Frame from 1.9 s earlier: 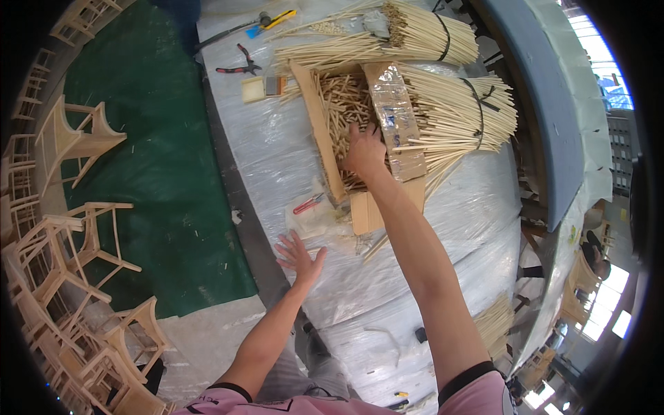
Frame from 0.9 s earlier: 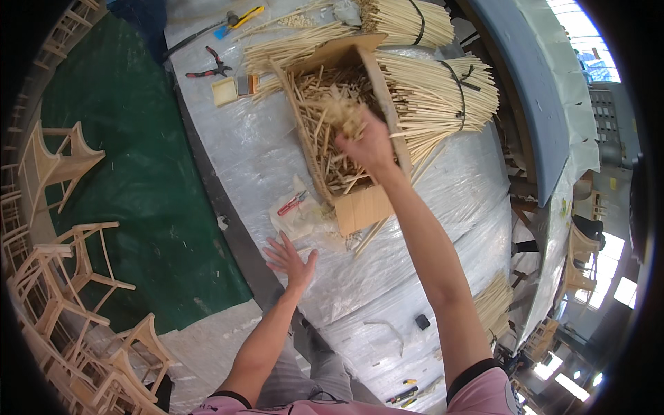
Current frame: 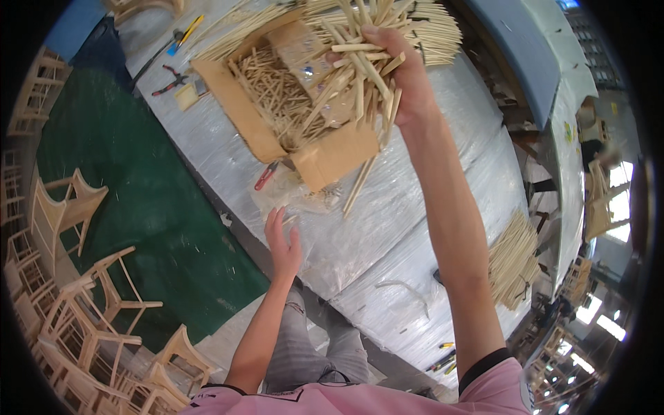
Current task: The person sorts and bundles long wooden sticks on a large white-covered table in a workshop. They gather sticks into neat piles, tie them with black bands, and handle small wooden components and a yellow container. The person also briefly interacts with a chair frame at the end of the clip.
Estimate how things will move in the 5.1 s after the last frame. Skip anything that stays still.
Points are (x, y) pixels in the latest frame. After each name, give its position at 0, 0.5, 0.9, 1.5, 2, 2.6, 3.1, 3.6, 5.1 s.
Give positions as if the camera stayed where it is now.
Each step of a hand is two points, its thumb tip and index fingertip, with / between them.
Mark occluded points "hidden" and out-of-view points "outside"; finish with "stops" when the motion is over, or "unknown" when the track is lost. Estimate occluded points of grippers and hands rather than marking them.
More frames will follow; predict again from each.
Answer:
handful of short wooden sticks: (360, 60) (487, 241) (487, 310) (473, 295) (476, 307) stops
clear plastic bag of small wooden pegs: (322, 197) (322, 197) (322, 197) (322, 197) (322, 197) (322, 197) (322, 197) (325, 193) (322, 258)
short wooden stick: hidden hidden hidden hidden (314, 252) (314, 252) (272, 238) (259, 231) hidden
short wooden stick: hidden hidden hidden hidden (348, 198) (372, 199) (277, 237) (263, 229) hidden
left hand: (292, 229)/(277, 209) (285, 175)/(284, 162) (284, 238)/(275, 224) (289, 299)/(285, 286) (296, 288)/(292, 277) (298, 232)/(292, 228) (283, 241)/(285, 239) (266, 235)/(268, 228) (314, 262)/(307, 251)
right hand: (367, 31)/(343, 39) (506, 230)/(493, 222) (497, 301)/(492, 298) (472, 298)/(485, 293) (472, 302)/(480, 300) (375, 205)/(377, 200) (292, 211)/(297, 202) (286, 188)/(293, 185) (448, 320)/(444, 321)

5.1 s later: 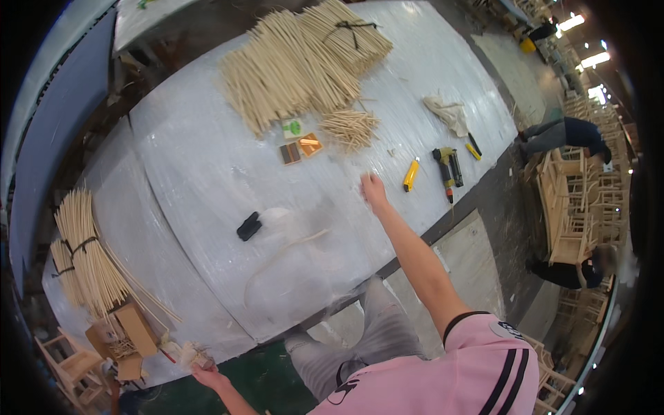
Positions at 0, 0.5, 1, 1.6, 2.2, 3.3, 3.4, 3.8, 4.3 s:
clear plastic bag of small wooden pegs: (193, 356) (350, 148) (385, 95) (380, 98) stops
small black device: (249, 226) (249, 226) (249, 226) (249, 226) (212, 232) (327, 98) stops
thin curved pale strip: (275, 256) (275, 256) (275, 256) (275, 256) (275, 256) (285, 316) (289, 327) (282, 324) (273, 321)
clear plastic film: (276, 220) (276, 220) (276, 220) (276, 220) (276, 220) (274, 241) (279, 264) (291, 272) (305, 304)
left hand: (192, 363)/(193, 358) (335, 156)/(329, 154) (377, 89)/(377, 83) (318, 209)/(315, 196) (234, 217)/(217, 218) (286, 328)/(283, 327) (290, 358)/(288, 357) (270, 366)/(271, 363) (303, 322)/(301, 322)
right hand: (362, 174)/(361, 181) (367, 136)/(363, 129) (396, 91)/(396, 89) (379, 153)/(373, 144) (361, 216)/(356, 213) (284, 260)/(284, 248) (289, 291)/(290, 284) (305, 264)/(305, 264) (319, 312)/(320, 316)

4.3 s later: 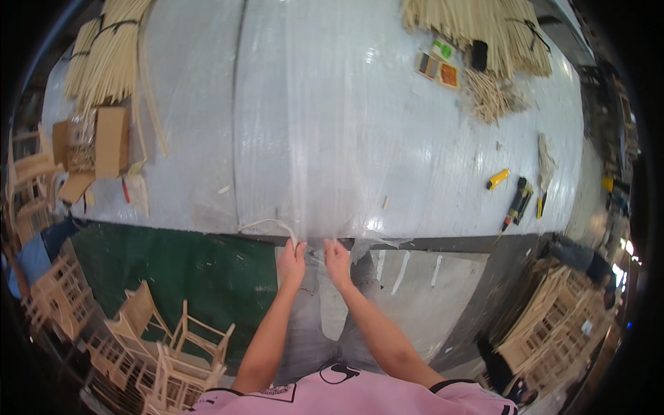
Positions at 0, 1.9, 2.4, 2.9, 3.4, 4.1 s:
left hand: (305, 242)/(300, 240) (321, 237)/(307, 236) (375, 228)/(353, 225) (356, 265)/(336, 260) (397, 336)/(395, 322) (328, 388)/(327, 382)

